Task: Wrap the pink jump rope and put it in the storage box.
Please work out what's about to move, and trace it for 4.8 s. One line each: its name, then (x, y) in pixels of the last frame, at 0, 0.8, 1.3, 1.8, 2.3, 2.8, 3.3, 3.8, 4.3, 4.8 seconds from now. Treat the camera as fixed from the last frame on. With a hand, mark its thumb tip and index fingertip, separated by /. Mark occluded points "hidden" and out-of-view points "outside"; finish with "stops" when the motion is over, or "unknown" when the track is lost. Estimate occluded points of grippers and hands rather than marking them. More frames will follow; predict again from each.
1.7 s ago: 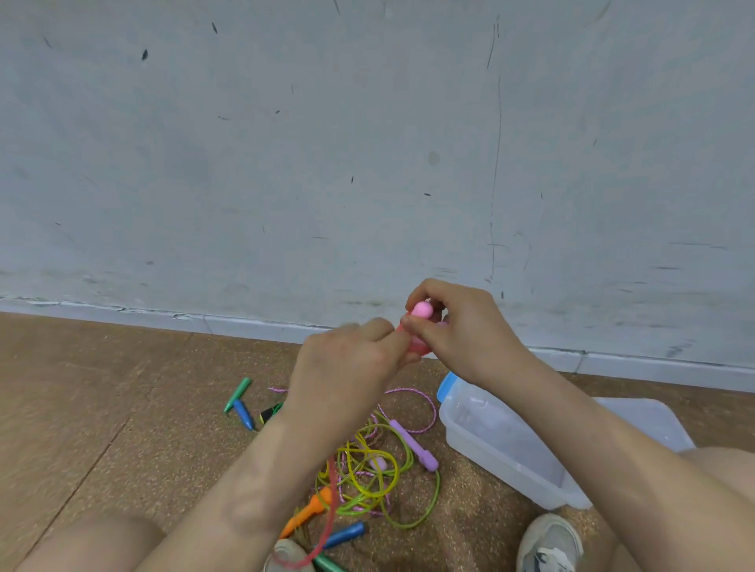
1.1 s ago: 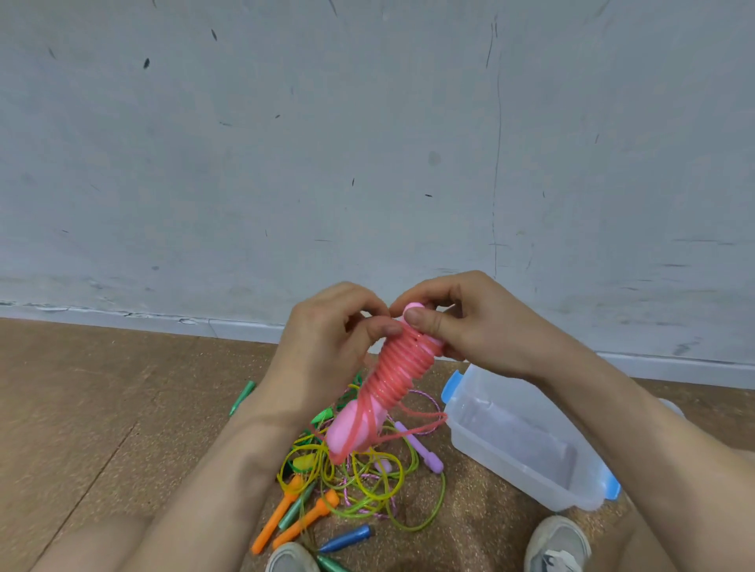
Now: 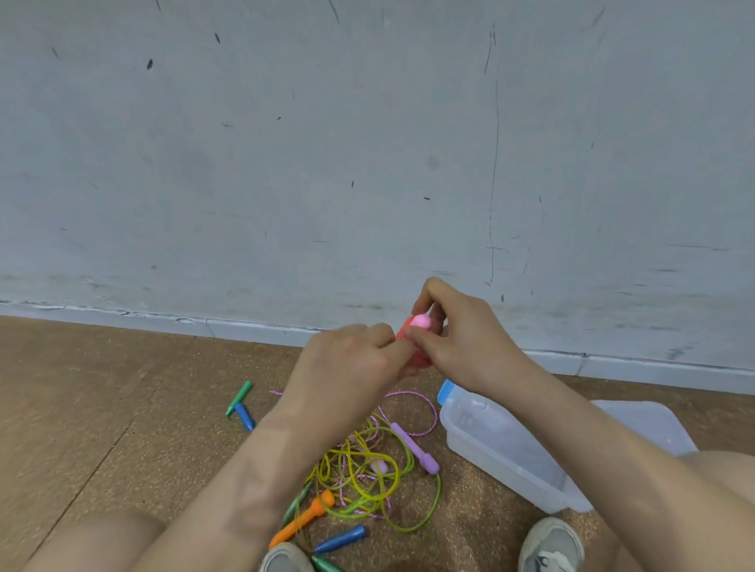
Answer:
pink jump rope: (414, 340) (397, 384) (397, 288) (400, 342) (385, 378) (393, 401) (376, 310) (353, 280) (379, 320) (386, 325)
left hand: (409, 363)/(400, 355) (396, 336)/(389, 329) (413, 347)/(424, 328) (399, 361)/(370, 355) (414, 402)/(382, 366) (387, 374)/(394, 349) (358, 307)/(368, 298) (368, 296)/(374, 304) (379, 335)/(374, 333) (343, 354)/(359, 331)
right hand: (408, 325)/(418, 319) (419, 313)/(408, 314) (455, 275)/(441, 272) (418, 299)/(409, 294) (395, 324)/(388, 298) (399, 374)/(383, 347) (418, 298)/(383, 291) (383, 286)/(366, 286) (345, 322)/(365, 308) (360, 327)/(377, 322)

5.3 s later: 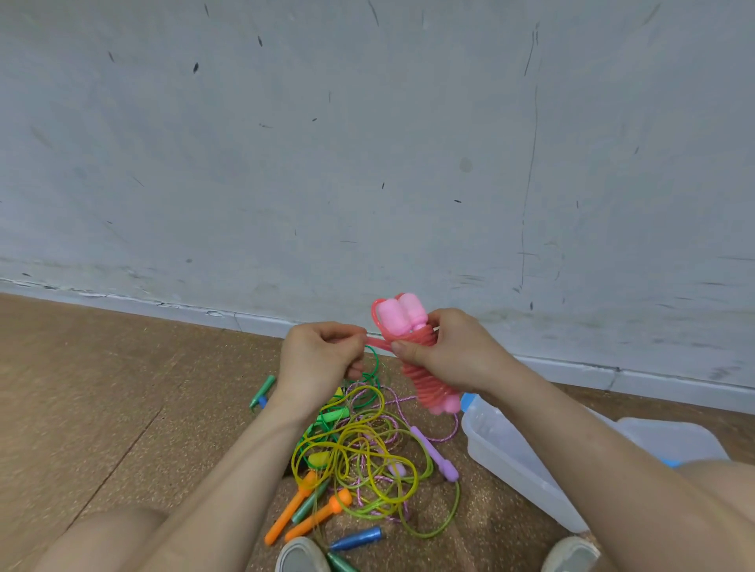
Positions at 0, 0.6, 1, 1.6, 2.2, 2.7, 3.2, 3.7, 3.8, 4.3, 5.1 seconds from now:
pink jump rope: (415, 348) (416, 342) (414, 344) (423, 342) (406, 361) (407, 347) (407, 346) (399, 333) (401, 330) (404, 329) (429, 320)
left hand: (361, 338)/(366, 338) (398, 356)/(403, 347) (415, 346)/(408, 343) (427, 353)/(434, 330) (348, 292)/(359, 295) (382, 319)/(398, 308) (380, 323)/(399, 309) (390, 323)/(377, 313) (383, 319)/(382, 308) (387, 312)/(377, 341) (443, 316)/(404, 356)
right hand: (389, 344)/(409, 343) (395, 358)/(428, 345) (377, 368)/(412, 348) (411, 347)/(427, 339) (385, 359)/(390, 350) (402, 373)/(388, 333) (391, 372)/(387, 330) (424, 372)/(423, 334) (428, 367)/(429, 333) (426, 371)/(435, 341) (418, 339)/(433, 318)

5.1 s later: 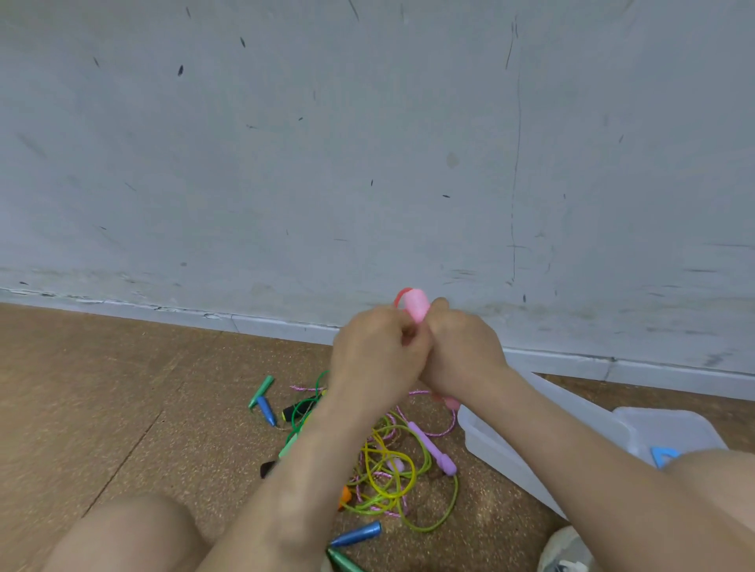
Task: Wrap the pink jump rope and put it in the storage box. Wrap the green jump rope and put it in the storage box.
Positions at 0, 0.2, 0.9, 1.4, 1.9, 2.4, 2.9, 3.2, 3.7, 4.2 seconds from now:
pink jump rope: (415, 314) (408, 330) (440, 332) (487, 320) (529, 399) (497, 412) (506, 421) (510, 417) (505, 402) hidden
left hand: (427, 309)/(389, 350) (422, 346)/(391, 376) (419, 332)/(420, 336) (485, 343)/(445, 324) (526, 397)/(522, 371) (508, 401)/(512, 400) (502, 408)/(502, 413) (507, 423)/(509, 404) (477, 380)/(489, 382) (383, 494)/(383, 472)
right hand: (406, 333)/(420, 312) (411, 347)/(424, 332) (413, 349)/(425, 331) (492, 343)/(494, 312) (540, 409)/(543, 399) (509, 423)/(513, 409) (530, 425)/(537, 418) (534, 412)/(543, 401) (510, 380)/(500, 376) (404, 420)/(393, 417)

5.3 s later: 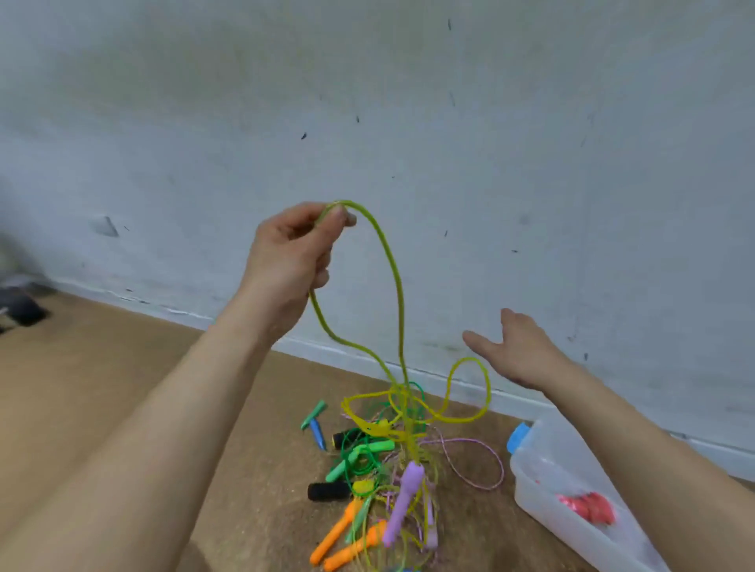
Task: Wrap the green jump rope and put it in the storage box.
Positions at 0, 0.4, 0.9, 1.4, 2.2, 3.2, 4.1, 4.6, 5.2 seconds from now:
green jump rope with purple handles: (403, 425) (396, 410) (437, 374) (422, 345) (366, 311) (370, 409) (333, 402) (366, 449) (338, 464)
left hand: (343, 213)/(353, 226) (288, 77)/(305, 82) (444, 351)/(445, 335) (428, 330)/(403, 302) (333, 236)/(345, 246) (379, 398)/(366, 413) (302, 312)/(295, 337) (368, 418)/(367, 448) (264, 330)/(266, 347)
right hand: (464, 332)/(491, 327) (402, 392)/(378, 451) (435, 244)/(424, 265) (408, 248)/(397, 261) (367, 472)/(359, 464) (513, 278)/(518, 268) (374, 431)/(372, 460) (432, 317)/(414, 346) outside

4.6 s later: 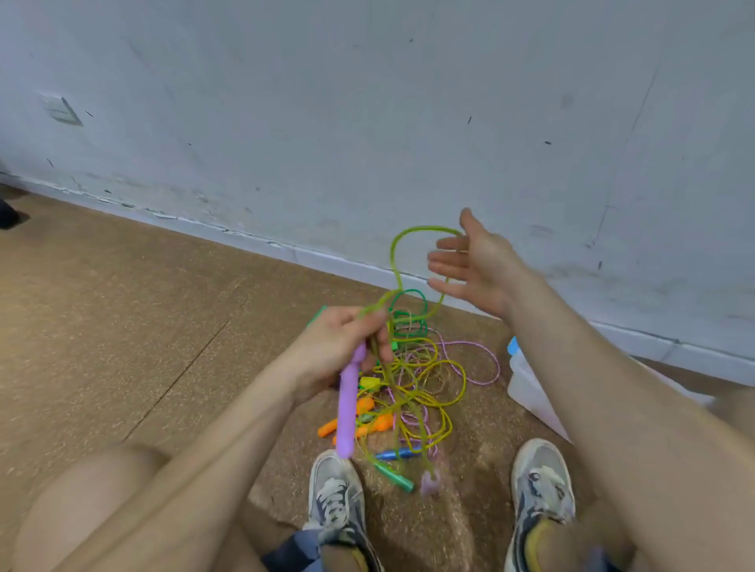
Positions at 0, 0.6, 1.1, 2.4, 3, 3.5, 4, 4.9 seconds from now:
green jump rope with purple handles: (377, 348) (348, 362) (399, 376) (502, 282) (464, 258) (452, 258) (455, 334) (430, 314)
left hand: (388, 315)/(387, 343) (270, 220)/(274, 237) (361, 323)/(354, 337) (200, 260)/(217, 274) (410, 231)/(430, 240) (393, 333)/(415, 315) (459, 336)/(449, 310) (415, 281)/(417, 301)
right hand: (458, 212)/(434, 245) (382, 484)/(390, 486) (431, 370)/(418, 373) (509, 309)/(485, 314) (468, 280)/(453, 289) (439, 271)/(453, 272) (476, 358)/(471, 353) (447, 269)/(480, 315)

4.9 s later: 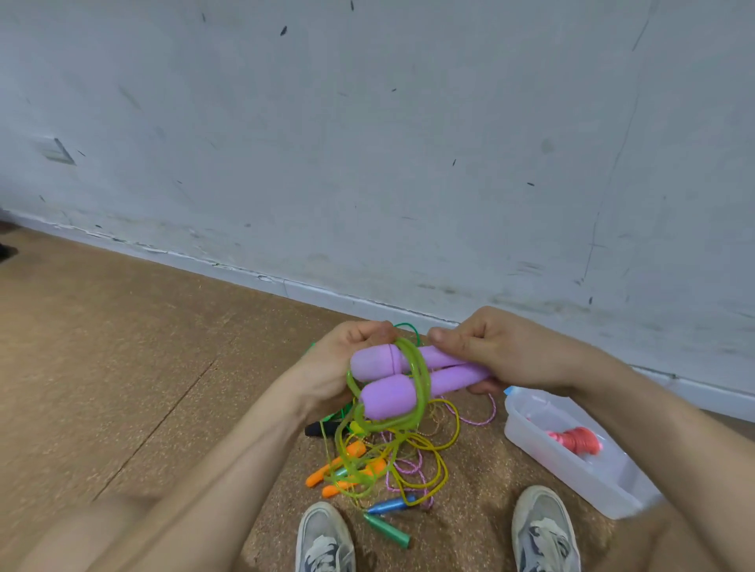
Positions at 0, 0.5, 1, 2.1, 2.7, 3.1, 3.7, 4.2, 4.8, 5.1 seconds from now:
green jump rope with purple handles: (413, 377) (435, 299) (428, 379) (427, 404) (436, 274) (436, 332) (437, 397) (436, 392) (414, 325) (443, 280)
left hand: (399, 338)/(400, 362) (426, 340)/(422, 330) (414, 379)/(412, 375) (459, 353)/(453, 371) (424, 326)/(430, 325) (427, 360)/(425, 347) (436, 371)/(429, 371) (441, 349)/(447, 351) (433, 323)/(452, 333) (453, 342)/(456, 329)
right hand: (428, 333)/(465, 380) (456, 273)/(485, 322) (433, 340)/(475, 364) (427, 339)/(480, 388) (475, 253)/(470, 308) (450, 293)/(463, 322) (436, 337)/(452, 373) (436, 336)/(481, 365) (446, 281)/(463, 323) (491, 246)/(490, 295)

